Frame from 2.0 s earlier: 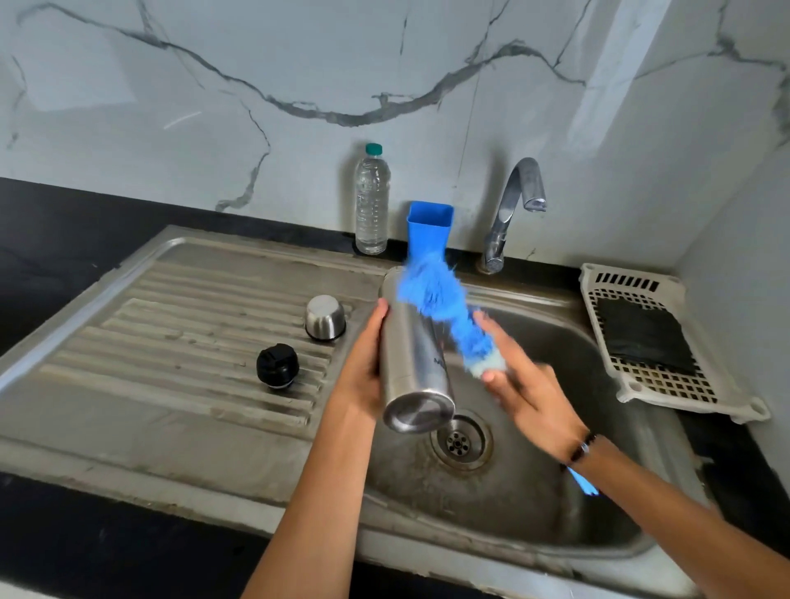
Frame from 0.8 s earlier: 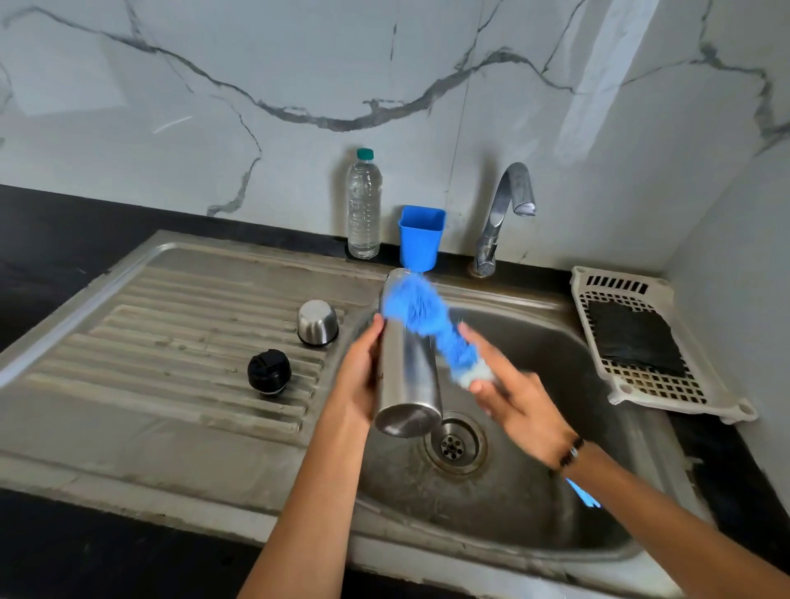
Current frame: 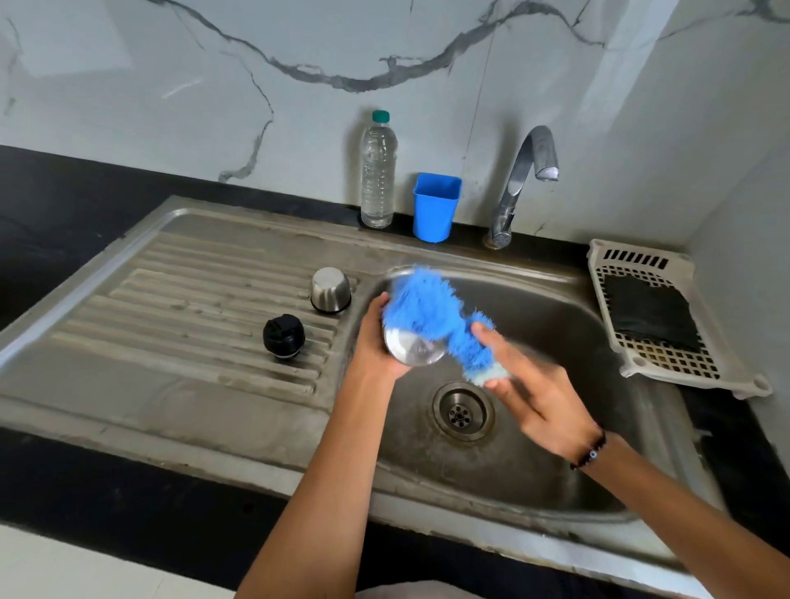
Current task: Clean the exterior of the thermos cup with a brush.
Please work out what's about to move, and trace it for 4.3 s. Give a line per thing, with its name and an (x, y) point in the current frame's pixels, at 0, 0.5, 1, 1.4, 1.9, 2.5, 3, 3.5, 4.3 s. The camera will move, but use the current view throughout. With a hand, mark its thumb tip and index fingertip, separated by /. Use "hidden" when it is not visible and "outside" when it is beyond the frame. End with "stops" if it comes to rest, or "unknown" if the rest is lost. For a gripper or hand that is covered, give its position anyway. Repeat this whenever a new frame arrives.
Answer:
stainless steel thermos body: (409, 336) (410, 324) (416, 341) (416, 340) (424, 337) (425, 333) (419, 314) (421, 334) (423, 342)
blue and white bottle brush: (490, 369) (539, 356) (499, 353) (494, 360) (508, 337) (509, 345) (497, 382) (516, 353) (500, 363)
left hand: (395, 305)/(421, 322) (388, 313)/(409, 308) (398, 314)/(425, 309) (400, 315)/(424, 311) (401, 322)/(425, 320) (406, 321)/(428, 322) (397, 325)/(420, 321) (403, 318)/(427, 315) (398, 307)/(428, 309)
right hand: (487, 376)/(477, 324) (547, 372)/(531, 320) (497, 375)/(474, 325) (498, 381)/(470, 332) (507, 363)/(482, 311) (510, 369)/(496, 313) (501, 395)/(478, 349) (519, 368)/(503, 324) (505, 382)/(486, 331)

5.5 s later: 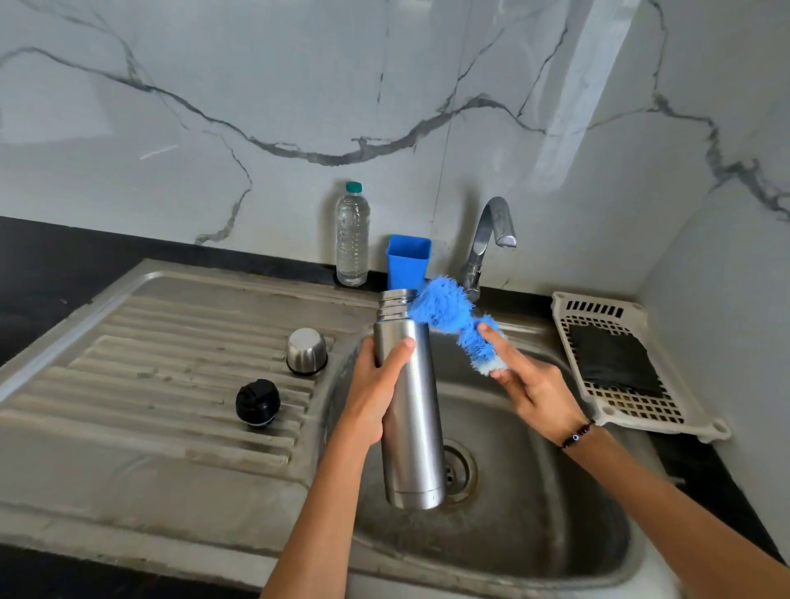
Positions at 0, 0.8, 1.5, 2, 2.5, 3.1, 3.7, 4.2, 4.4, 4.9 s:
stainless steel thermos body: (410, 399) (394, 402) (411, 411) (401, 422) (404, 425) (408, 420) (408, 410) (396, 412) (404, 413) (402, 415)
blue and white bottle brush: (491, 358) (494, 357) (464, 342) (477, 358) (484, 360) (476, 344) (475, 353) (488, 362) (472, 341) (473, 348)
left hand: (415, 339)/(403, 330) (382, 335)/(392, 338) (412, 340)/(418, 339) (413, 347)/(403, 342) (411, 347)/(408, 348) (409, 339)/(411, 342) (415, 343)/(409, 344) (412, 342)/(400, 339) (418, 337)/(411, 343) (423, 336)/(409, 334)
right hand: (493, 364)/(486, 318) (501, 367)/(490, 322) (470, 353)/(454, 307) (481, 364)/(471, 318) (488, 368)/(481, 323) (480, 354)/(475, 307) (475, 360)/(465, 316) (496, 370)/(487, 326) (479, 346)/(467, 301) (474, 354)/(467, 305)

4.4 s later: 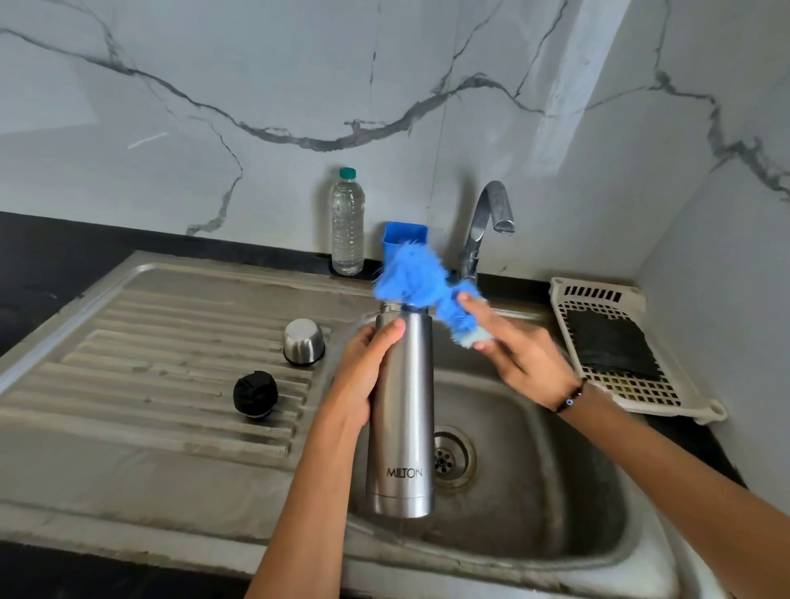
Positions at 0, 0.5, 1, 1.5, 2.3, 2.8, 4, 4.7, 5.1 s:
stainless steel thermos body: (402, 403) (401, 403) (403, 413) (398, 417) (401, 412) (389, 406) (195, 414) (194, 418) (184, 421)
blue and white bottle brush: (470, 329) (472, 336) (479, 349) (487, 364) (468, 356) (467, 357) (322, 357) (314, 369) (347, 345)
left hand: (415, 326)/(408, 332) (421, 325)/(407, 323) (418, 320)/(407, 325) (413, 327)/(402, 324) (391, 303)/(406, 318) (390, 313)/(396, 326) (206, 384)/(119, 353) (198, 387)/(81, 346) (178, 308)/(120, 267)
right hand: (477, 334)/(465, 289) (472, 342)/(465, 292) (481, 360)/(476, 311) (487, 372)/(482, 329) (466, 364)/(460, 317) (464, 365)/(462, 314) (317, 370)/(320, 299) (312, 385)/(311, 316) (338, 358)/(344, 285)

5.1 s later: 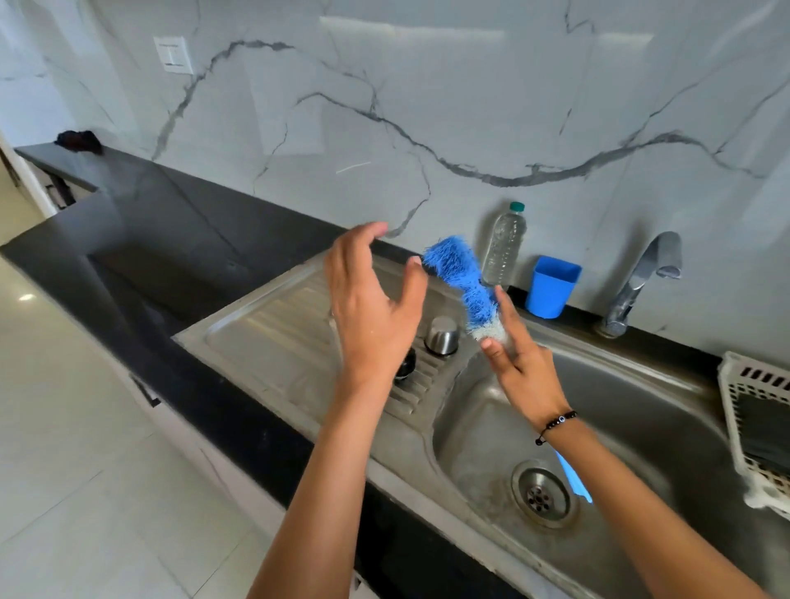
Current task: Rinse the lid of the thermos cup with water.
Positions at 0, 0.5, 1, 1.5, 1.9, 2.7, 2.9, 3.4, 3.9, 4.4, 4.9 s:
blue and white bottle brush: (490, 331) (617, 236) (610, 237) (595, 258) (599, 251) (606, 242) stops
steel cup-shaped thermos lid: (442, 336) (442, 336) (442, 336) (442, 336) (442, 336) (442, 336) (446, 330) (491, 328) (591, 386) (602, 398) (600, 389)
chrome faucet handle: (615, 315) (615, 315) (615, 315) (615, 315) (615, 315) (615, 315) (615, 315) (615, 315) (624, 310) (624, 302) (626, 298)
left hand: (411, 256)/(386, 229) (535, 253)/(536, 236) (539, 286)/(537, 279) (545, 308)/(543, 301) (546, 309)/(544, 301) (472, 350)/(467, 332) (465, 344)/(462, 318) (500, 330)/(495, 304) (604, 381)/(600, 359) (618, 393)/(613, 372) (613, 375)/(609, 366)
right hand: (484, 333)/(501, 283) (604, 232)/(609, 183) (604, 234)/(609, 234) (585, 263)/(570, 248) (597, 258)/(569, 240) (521, 384)/(510, 375) (513, 391)/(500, 382) (577, 363)/(578, 356) (630, 312)/(617, 318) (622, 316)/(613, 319) (618, 312)/(615, 318)

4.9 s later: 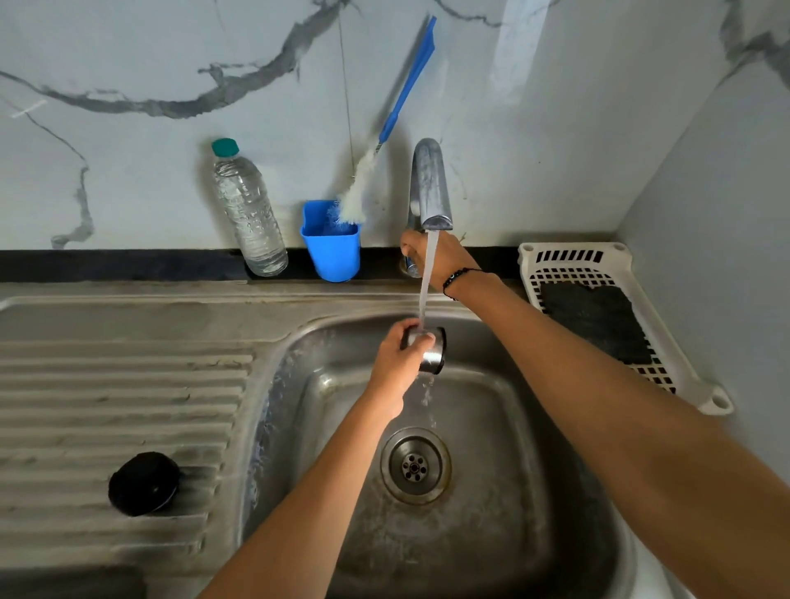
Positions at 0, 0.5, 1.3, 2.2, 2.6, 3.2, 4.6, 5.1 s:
steel cup-shaped thermos lid: (426, 348) (422, 349) (436, 338) (419, 335) (437, 324) (428, 325) (430, 321) (439, 318)
left hand: (431, 334)/(425, 321) (415, 322)/(425, 329) (431, 301)/(438, 305) (418, 302)/(437, 307) (430, 288)/(443, 301) (426, 298)/(425, 310) (436, 297)/(431, 298) (436, 285)/(433, 299)
right hand: (414, 252)/(414, 258) (430, 319)/(406, 334) (434, 303)/(417, 304) (434, 302)/(417, 310) (443, 281)/(412, 298) (445, 280)/(406, 305) (459, 270)/(408, 299) (462, 275)/(406, 301)

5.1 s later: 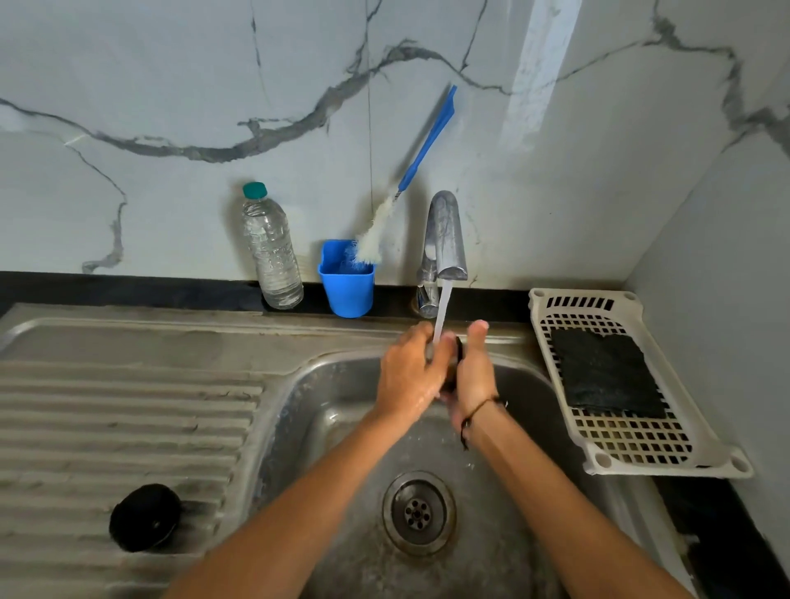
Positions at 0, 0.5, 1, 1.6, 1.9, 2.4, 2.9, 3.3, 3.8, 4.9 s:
steel cup-shaped thermos lid: (449, 361) (428, 360) (431, 355) (430, 361) (421, 384) (429, 379) (440, 373) (439, 373) (434, 372) (433, 347)
left hand: (447, 328)/(444, 341) (428, 332)/(440, 354) (434, 327)/(439, 362) (437, 329)/(450, 342) (438, 353)/(447, 386) (435, 346)/(452, 364) (426, 348)/(442, 354) (394, 367)/(415, 380) (390, 373)/(411, 384) (397, 382)/(419, 390)
right hand: (473, 320)/(417, 342) (417, 339)/(405, 380) (426, 332)/(418, 372) (440, 319)/(408, 352) (424, 378)/(425, 383) (425, 403)/(433, 395) (432, 400)/(421, 389) (451, 415)/(427, 413) (443, 413)/(427, 413) (439, 371)/(423, 365)

